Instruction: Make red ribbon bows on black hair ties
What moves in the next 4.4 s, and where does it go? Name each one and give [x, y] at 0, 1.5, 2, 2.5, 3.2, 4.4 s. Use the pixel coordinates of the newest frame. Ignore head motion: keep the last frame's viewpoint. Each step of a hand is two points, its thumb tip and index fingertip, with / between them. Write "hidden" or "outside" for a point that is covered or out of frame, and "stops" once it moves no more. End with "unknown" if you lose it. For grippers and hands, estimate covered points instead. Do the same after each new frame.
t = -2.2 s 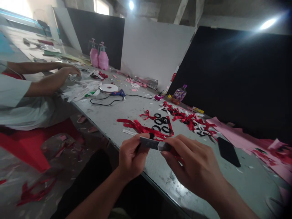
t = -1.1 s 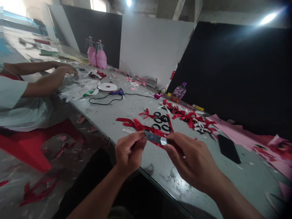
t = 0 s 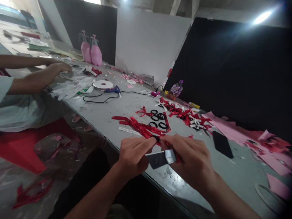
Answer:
red-handled knife: [172, 156] hidden [171, 155] [170, 161] [169, 162] [164, 147]
black hair tie: [156, 139] [150, 137] [155, 141] [155, 142] [157, 144] [150, 143]
left hand: [152, 150]/[158, 143] [146, 136]/[150, 139] [156, 138]/[152, 146] [153, 140]/[153, 148] [156, 141]/[156, 150] [150, 139]/[150, 147]

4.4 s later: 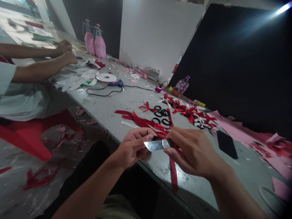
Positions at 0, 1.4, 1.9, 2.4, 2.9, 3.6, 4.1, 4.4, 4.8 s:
red-handled knife: [168, 144] [168, 147] [167, 147] [169, 145] [175, 140] [170, 146] stops
black hair tie: [154, 139] [155, 143] [156, 143] [155, 142] [161, 147] [155, 142] stops
left hand: [154, 135]/[153, 142] [155, 138]/[152, 148] [156, 138]/[153, 147] [155, 138]/[153, 147] [157, 142]/[158, 151] [154, 137]/[152, 146] [155, 137]/[154, 147] stops
right hand: [164, 151]/[172, 148] [164, 154]/[174, 152] [163, 154]/[173, 151] [164, 151]/[174, 149] [170, 145]/[178, 146] [166, 153]/[176, 152] [165, 152]/[174, 151] stops

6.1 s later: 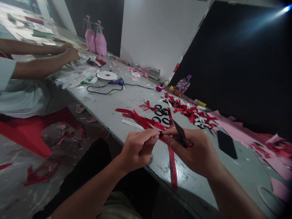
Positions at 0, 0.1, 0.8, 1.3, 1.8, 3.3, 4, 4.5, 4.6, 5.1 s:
red-handled knife: [183, 137] [183, 138] [178, 138] [193, 129] [186, 139] [167, 141] [168, 147] [177, 125] [175, 127] [183, 125]
black hair tie: [161, 134] [161, 134] [162, 136] [160, 135] [163, 137] [154, 135] [155, 138] [158, 129] [159, 130] [163, 135]
left hand: [157, 138]/[162, 137] [157, 138]/[162, 138] [161, 141]/[161, 149] [158, 138]/[161, 139] [160, 141]/[162, 146] [154, 141]/[155, 139] [154, 135]/[155, 141] [156, 133]/[160, 134] [157, 132]/[160, 133] [162, 136]/[162, 147]
right hand: [165, 138]/[163, 138] [166, 138]/[163, 139] [172, 137]/[170, 136] [179, 131]/[177, 132] [169, 141]/[167, 142] [164, 146]/[171, 146] [165, 153]/[175, 152] [164, 129]/[165, 136] [164, 128]/[168, 139] [165, 128]/[167, 130]

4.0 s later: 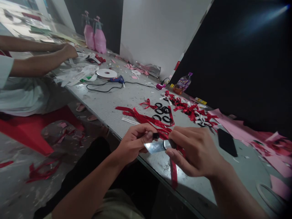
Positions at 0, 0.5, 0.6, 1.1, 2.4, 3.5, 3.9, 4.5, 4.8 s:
red-handled knife: [169, 145] [178, 123] [177, 124] [185, 122] [180, 129] [192, 123] [181, 135] [179, 131] [197, 123]
black hair tie: [156, 136] [158, 127] [160, 128] [164, 133] [158, 127] [156, 129] stops
left hand: [154, 133]/[156, 138] [156, 130]/[160, 131] [157, 130]/[161, 131] [163, 134]/[163, 144] [160, 133]/[164, 132] [158, 129]/[158, 135] [158, 129]/[160, 134] [158, 131]/[157, 137] [156, 126]/[156, 134]
right hand: [165, 150]/[176, 149] [165, 127]/[166, 134] [165, 125]/[169, 137] [166, 126]/[168, 127] [165, 131]/[164, 137] [176, 125]/[174, 129] [167, 134]/[163, 133] [174, 130]/[172, 129] [184, 125]/[183, 134]

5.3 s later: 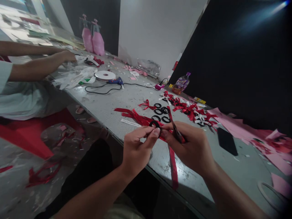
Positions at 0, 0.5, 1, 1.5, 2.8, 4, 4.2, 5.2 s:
red-handled knife: [178, 134] [189, 122] [178, 124] [192, 128] [216, 142] stops
black hair tie: [155, 127] [152, 121] [162, 131] [159, 132] [173, 111] [174, 116] [178, 120] [174, 121]
left hand: [159, 129]/[160, 135] [157, 127]/[156, 118] [160, 137]/[164, 129] [162, 132]/[157, 142] [171, 113]/[173, 114] [170, 118]/[172, 118] [173, 123]/[175, 120] [165, 114]/[161, 118]
right hand: [165, 132]/[162, 133] [172, 122]/[173, 129] [162, 133]/[163, 132] [180, 135]/[183, 139] [186, 124]/[182, 122] [174, 124]/[174, 124] [179, 122]/[176, 127] [181, 126]/[179, 129]

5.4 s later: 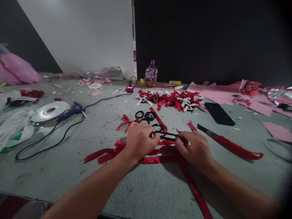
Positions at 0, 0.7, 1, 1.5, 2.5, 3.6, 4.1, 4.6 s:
black hair tie: [168, 136] [169, 138] [168, 138] [172, 139] [173, 136] [160, 83] [171, 68] [175, 64]
blue hot glue gun: [72, 111] [72, 111] [72, 111] [72, 111] [60, 94] [133, 57] [118, 52] [125, 69]
left hand: [155, 132]/[154, 137] [163, 137]/[160, 139] [163, 137]/[160, 139] [172, 143]/[164, 135] [70, 97]/[67, 98] [155, 80]/[149, 83] [139, 67]/[134, 73] [137, 85]/[127, 98]
right hand: [177, 137]/[178, 142] [173, 139]/[174, 137] [173, 139]/[176, 139] [176, 136]/[177, 138] [179, 135]/[179, 134] [157, 82]/[161, 90] [181, 62]/[175, 71] [188, 56]/[182, 69]

